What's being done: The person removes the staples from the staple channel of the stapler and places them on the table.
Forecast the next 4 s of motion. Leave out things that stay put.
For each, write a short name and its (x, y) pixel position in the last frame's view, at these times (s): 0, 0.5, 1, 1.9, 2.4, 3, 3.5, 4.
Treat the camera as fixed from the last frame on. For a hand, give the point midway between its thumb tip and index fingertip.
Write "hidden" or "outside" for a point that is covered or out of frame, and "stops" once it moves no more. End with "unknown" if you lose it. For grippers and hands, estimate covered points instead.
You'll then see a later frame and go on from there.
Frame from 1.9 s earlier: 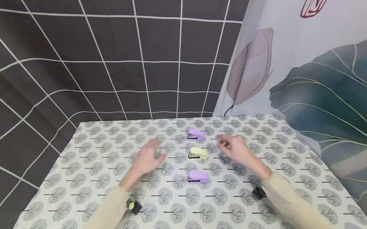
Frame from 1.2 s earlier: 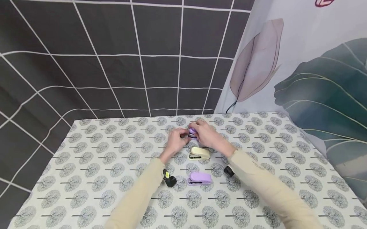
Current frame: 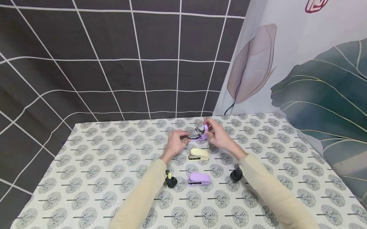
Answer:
purple stapler: (200, 135) (203, 135) (204, 136) (206, 135) (196, 138) (208, 133) stops
right hand: (208, 130) (212, 131) (217, 132) (220, 129) (201, 137) (197, 139) stops

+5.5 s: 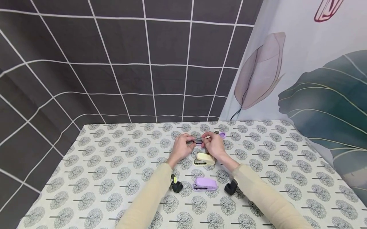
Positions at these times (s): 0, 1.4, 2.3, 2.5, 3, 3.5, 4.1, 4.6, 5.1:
strip of staples: (205, 137) (220, 130) (234, 133) (234, 136) (232, 140) (231, 142) (231, 143) hidden hidden
left hand: (198, 142) (199, 143) (199, 143) (199, 143) (199, 143) (199, 142) (199, 142) (197, 143) (200, 162)
right hand: (205, 139) (224, 131) (237, 134) (238, 137) (236, 141) (235, 143) (235, 143) (239, 144) (207, 155)

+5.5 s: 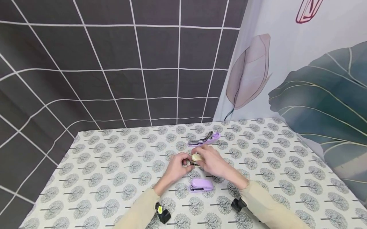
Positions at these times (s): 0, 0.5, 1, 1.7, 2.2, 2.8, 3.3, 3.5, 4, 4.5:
yellow stapler: (197, 160) (197, 159) (201, 160) (203, 161) (205, 160) (207, 160) (209, 160) (208, 161) (209, 158) (210, 158)
right hand: (197, 160) (198, 159) (206, 157) (211, 156) (215, 156) (221, 158) (225, 155) (222, 151) (203, 165) (201, 165)

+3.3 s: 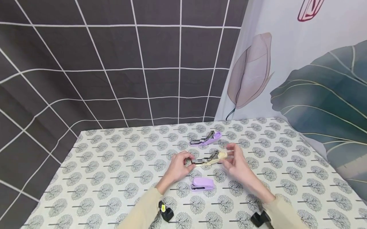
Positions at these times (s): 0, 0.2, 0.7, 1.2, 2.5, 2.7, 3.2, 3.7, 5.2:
right hand: (226, 155) (223, 151) (204, 164) (202, 164) (199, 164) (200, 163) (199, 162) (198, 162) (209, 154)

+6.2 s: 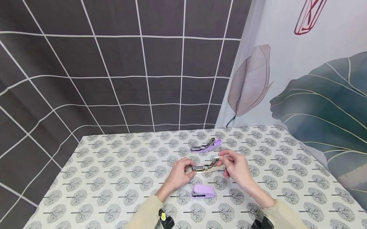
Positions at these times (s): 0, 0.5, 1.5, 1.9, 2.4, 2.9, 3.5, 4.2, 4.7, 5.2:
strip of staples: (220, 156) (226, 156) (233, 158) (234, 159) (234, 161) (234, 165) (233, 167) (231, 169) stops
right hand: (223, 157) (228, 156) (237, 158) (239, 159) (239, 162) (239, 165) (238, 168) (237, 168) (237, 169) (241, 167)

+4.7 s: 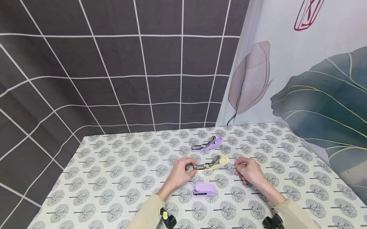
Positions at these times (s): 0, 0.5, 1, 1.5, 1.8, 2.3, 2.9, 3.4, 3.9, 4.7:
purple stapler: (204, 190) (204, 190) (204, 190) (201, 188) (200, 188) (199, 188) (205, 188) (208, 190) (210, 189) (212, 189)
left hand: (200, 169) (199, 168) (191, 184) (200, 195) stops
right hand: (239, 167) (242, 165) (215, 183) (202, 189) (200, 189) (201, 189) (210, 188) (216, 186) (220, 186) (226, 186)

